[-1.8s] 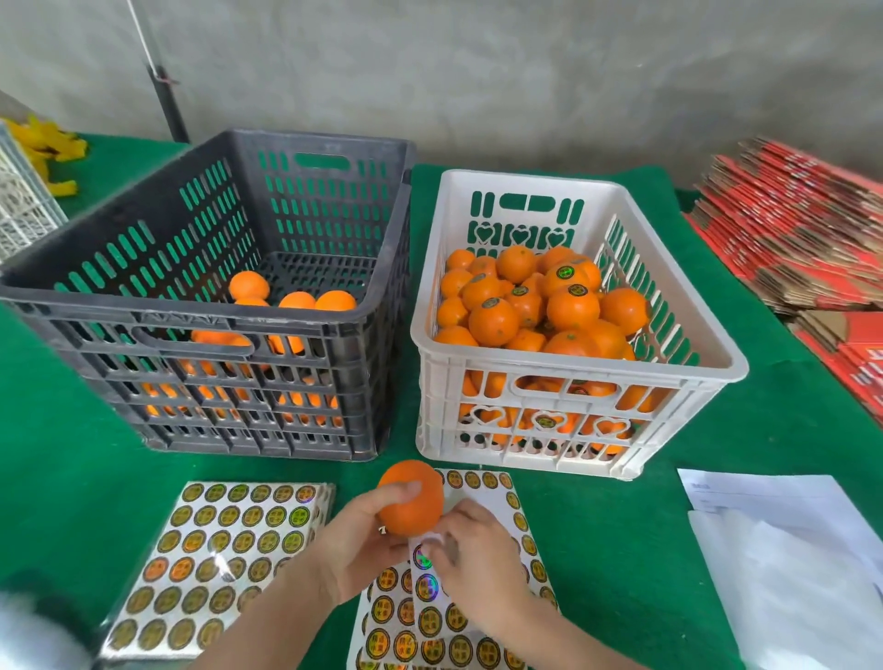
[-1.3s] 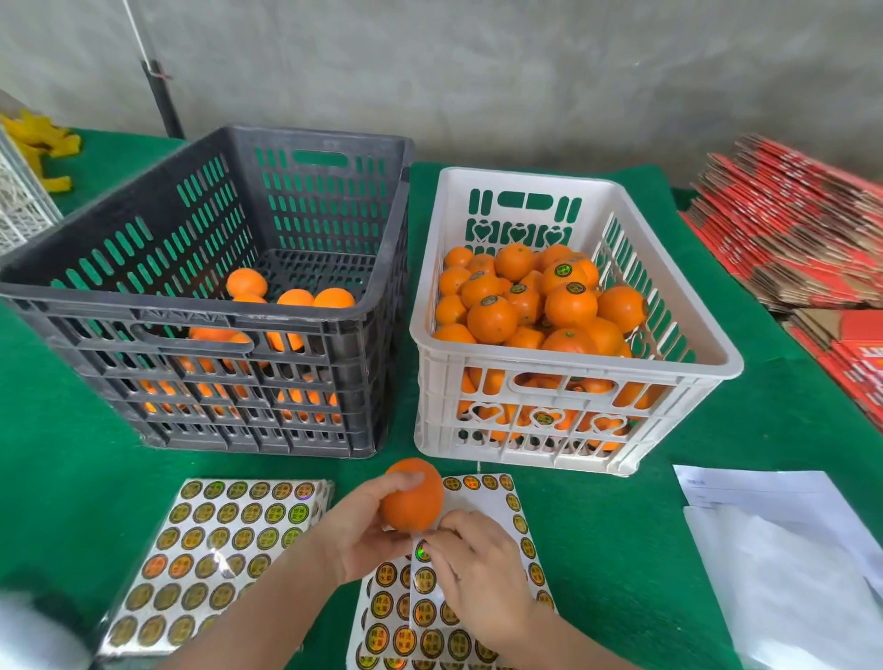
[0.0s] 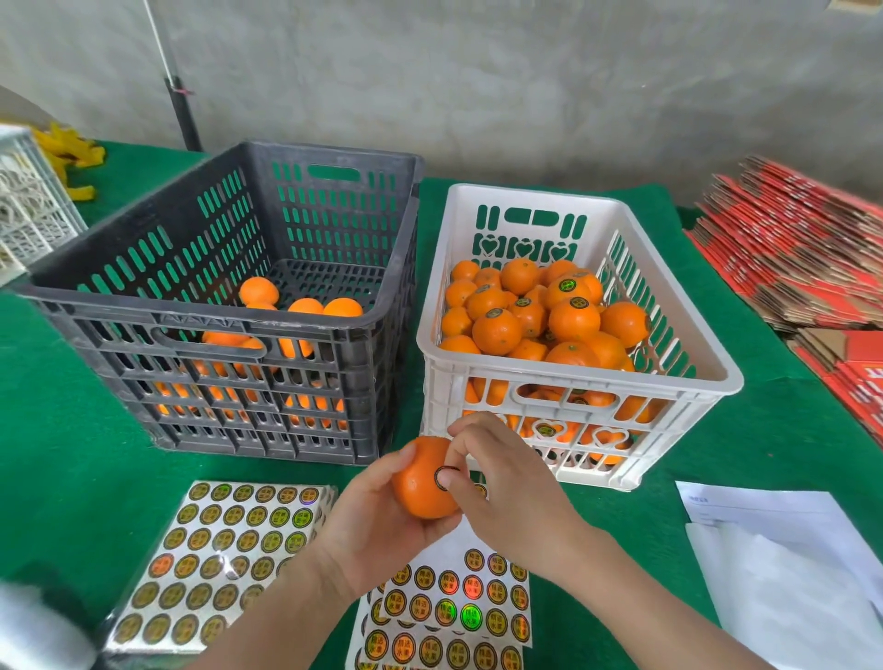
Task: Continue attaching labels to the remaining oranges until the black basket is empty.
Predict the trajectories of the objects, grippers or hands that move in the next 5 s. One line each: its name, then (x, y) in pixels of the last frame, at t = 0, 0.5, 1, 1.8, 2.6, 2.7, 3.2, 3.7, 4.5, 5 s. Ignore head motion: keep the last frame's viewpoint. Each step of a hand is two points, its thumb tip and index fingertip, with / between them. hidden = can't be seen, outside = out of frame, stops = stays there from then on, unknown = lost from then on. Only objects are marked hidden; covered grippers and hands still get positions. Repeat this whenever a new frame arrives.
orange: (428, 478) (445, 467) (523, 253) (520, 275) stops
orange: hidden hidden hidden hidden hidden (353, 352) (294, 244) (451, 371) (418, 500) (425, 508)
partly used sticker sheet: (455, 564) (455, 564) (455, 564) (455, 564) (455, 564) (455, 564) (455, 564) (455, 564) (455, 564) (453, 541)
round holographic sticker: (443, 478) (464, 482) (533, 255) (516, 264) stops
left hand: (430, 462)/(452, 449) (453, 450)/(468, 439) (476, 307)/(481, 303) (361, 212)/(381, 208) (363, 380)/(377, 377) (342, 361)/(375, 348) (289, 298)/(318, 209) (475, 427)/(467, 330) (444, 506)/(428, 497) (444, 511)/(440, 514)
right hand: (436, 465)/(445, 467) (421, 511)/(438, 417) (493, 279)/(533, 222) (427, 214)/(422, 198) (344, 262)/(321, 244) (355, 257)/(329, 232) (304, 242)/(319, 202) (447, 396)/(454, 341) (475, 541)/(452, 517) (447, 526)/(441, 519)

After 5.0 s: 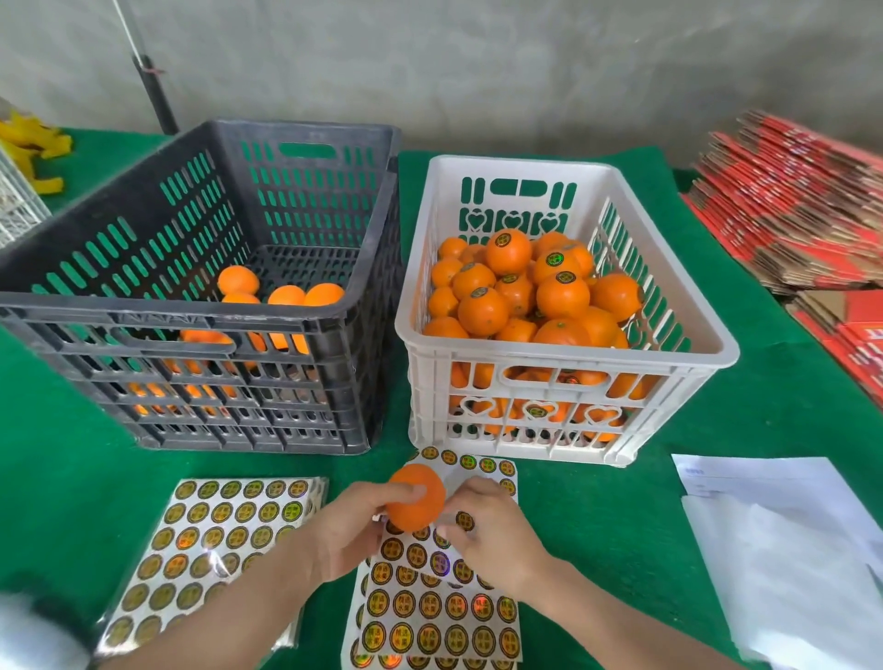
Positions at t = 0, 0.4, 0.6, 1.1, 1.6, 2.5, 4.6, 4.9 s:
orange: (414, 497) (406, 495) (406, 495) (396, 489) (402, 468) (419, 439) (642, 327) (642, 327)
orange: hidden hidden hidden hidden hidden hidden (299, 269) (250, 220)
partly used sticker sheet: (444, 528) (442, 526) (440, 525) (436, 533) (454, 492) stops
round holographic sticker: hidden (452, 536) (453, 533) (447, 517) (417, 483) (429, 448) hidden hidden
left hand: (432, 500)/(430, 502) (420, 486)/(427, 486) (412, 486)/(427, 486) (406, 505)/(400, 473) (402, 450)/(423, 440) (424, 421)/(439, 404) (286, 286)/(326, 256) (243, 275)/(269, 194)
right hand: (438, 513)/(432, 507) (433, 525)/(425, 527) (432, 524)/(429, 521) (453, 516)/(446, 524) (419, 473)/(423, 479) (390, 480)/(399, 387) (332, 249)/(304, 219) (299, 251)/(294, 175)

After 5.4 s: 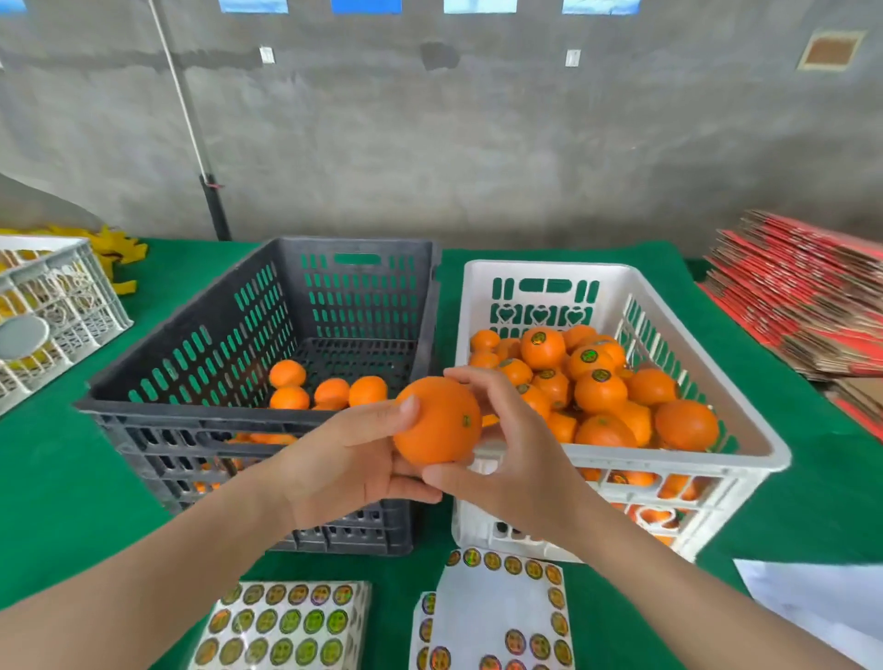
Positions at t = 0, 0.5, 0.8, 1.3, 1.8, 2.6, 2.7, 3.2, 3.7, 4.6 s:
orange: (437, 421) (463, 537) (447, 604) (450, 615) (467, 560) (497, 542) (492, 540) (488, 550) (492, 555) (482, 578)
partly used sticker sheet: (501, 622) (501, 622) (497, 642) (503, 648) (503, 647) (453, 665) (447, 656) outside outside outside
round holographic sticker: hidden hidden hidden hidden hidden (530, 611) (529, 610) (516, 597) (518, 603) (547, 599)
left hand: (431, 417)/(465, 415) (499, 580)/(469, 513) (483, 628)/(449, 582) (482, 638)/(451, 592) (491, 598)/(481, 541) (522, 559)/(513, 545) (515, 557)/(509, 548) (504, 560)/(508, 548) (510, 565)/(513, 540) (505, 591)/(504, 571)
right hand: (420, 466)/(438, 373) (514, 529)/(514, 554) (558, 617)/(568, 615) (559, 638)/(556, 636) (552, 638)/(556, 588) (521, 613)/(522, 606) (522, 613)/(515, 582) (508, 625)/(507, 602) (512, 629)/(511, 604) (539, 595)/(544, 601)

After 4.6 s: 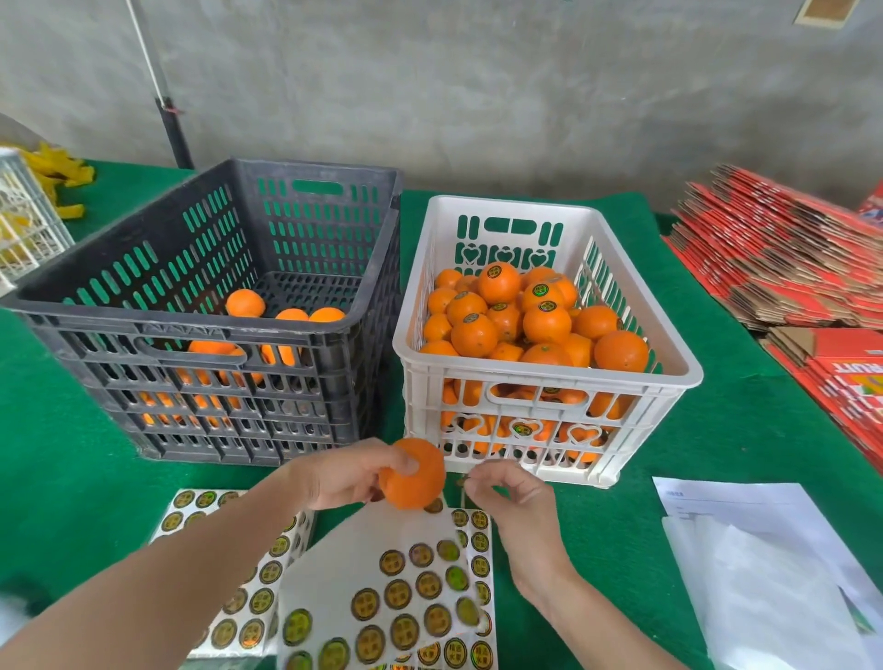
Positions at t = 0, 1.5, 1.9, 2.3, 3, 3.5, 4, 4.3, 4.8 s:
orange: (411, 472) (420, 439) (471, 319) (459, 274) (437, 303) stops
orange: hidden hidden hidden hidden (232, 340) (232, 364) (256, 228) (292, 240) (364, 429)
partly used sticker sheet: (379, 580) (380, 548) stops
round holographic sticker: (462, 482) (428, 450) (485, 337) (461, 277) (425, 305) stops
left hand: (426, 477)/(435, 469) (423, 418)/(443, 416) (432, 289)/(460, 287) (453, 326)/(457, 310) (258, 273)/(270, 267) (256, 383)/(244, 360) (276, 198)/(297, 249) (291, 175)/(358, 275) (389, 454)/(377, 415)
right hand: (460, 485)/(461, 486) (424, 439)/(446, 386) (443, 358)/(485, 286) (448, 296)/(467, 271) (272, 259)/(270, 236) (282, 279)/(283, 259) (282, 257)/(267, 191) (304, 285)/(329, 225) (434, 485)/(446, 499)

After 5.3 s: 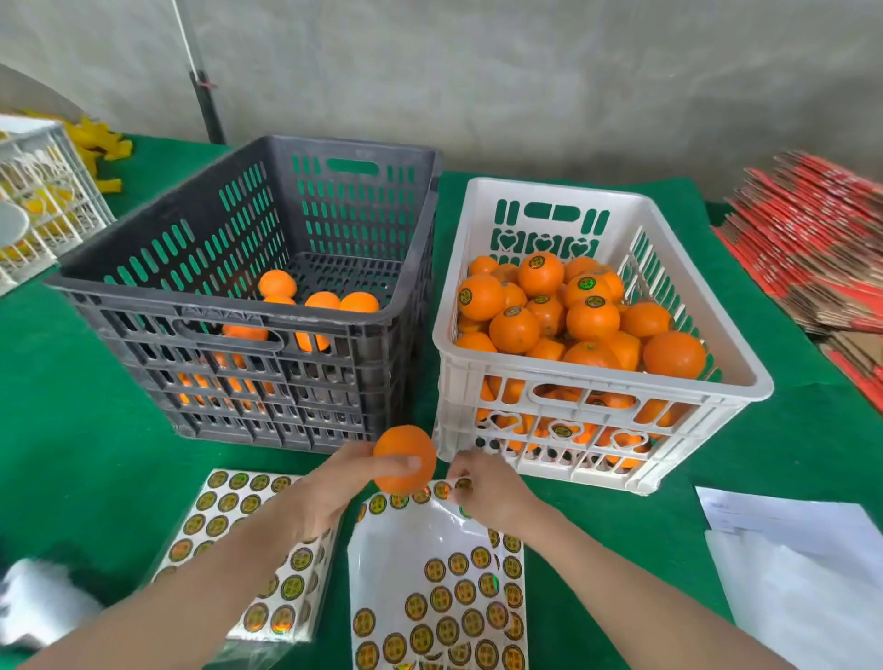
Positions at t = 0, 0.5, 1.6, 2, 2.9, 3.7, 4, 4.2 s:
orange: (403, 460) (427, 454) (419, 447) (414, 467) (430, 422) (543, 215) (498, 258) (490, 263)
partly used sticker sheet: (422, 573) (457, 537) (433, 527) (429, 552) (433, 491) stops
round holographic sticker: hidden hidden (464, 512) (472, 472) (446, 431) (553, 215) hidden hidden
left hand: (431, 478)/(420, 462) (430, 458)/(456, 451) (423, 450)/(452, 453) (418, 505)/(440, 448) (439, 395)/(468, 412) (512, 313)/(508, 307) (506, 319)/(508, 315) (503, 315)/(508, 304)
right hand: (451, 483)/(448, 475) (486, 460)/(491, 432) (470, 509)/(467, 512) (483, 486)/(483, 492) (434, 413)/(450, 411) (505, 237)/(550, 188) (489, 272)/(508, 264) (494, 282)/(514, 263)

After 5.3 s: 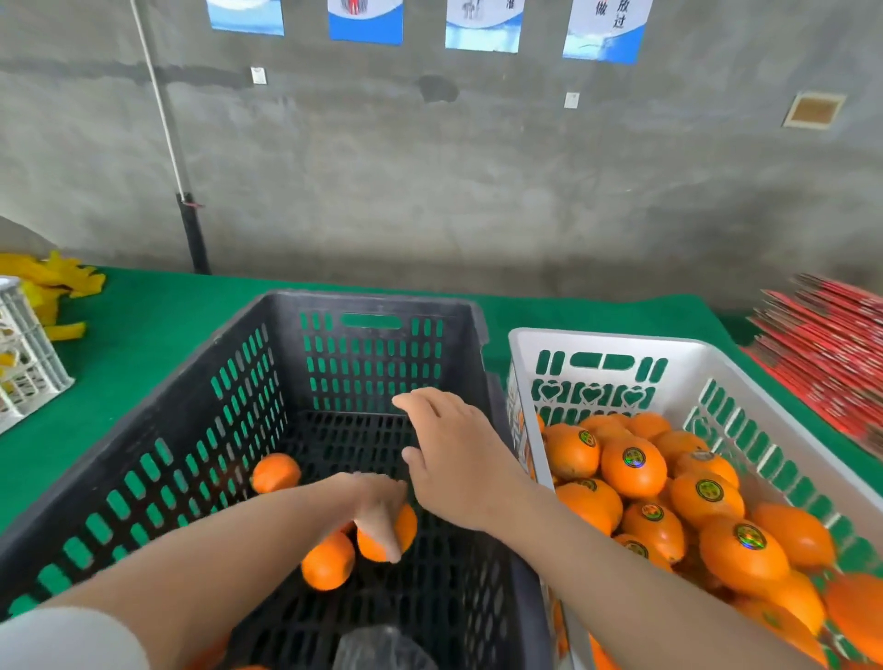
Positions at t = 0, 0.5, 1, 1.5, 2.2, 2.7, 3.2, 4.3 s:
orange: (386, 531) (418, 510) outside outside outside outside outside outside
left hand: (403, 552)/(409, 492) (408, 617)/(445, 448) outside outside outside outside outside outside
right hand: (407, 437)/(393, 384) (518, 424)/(484, 411) outside outside outside outside outside outside

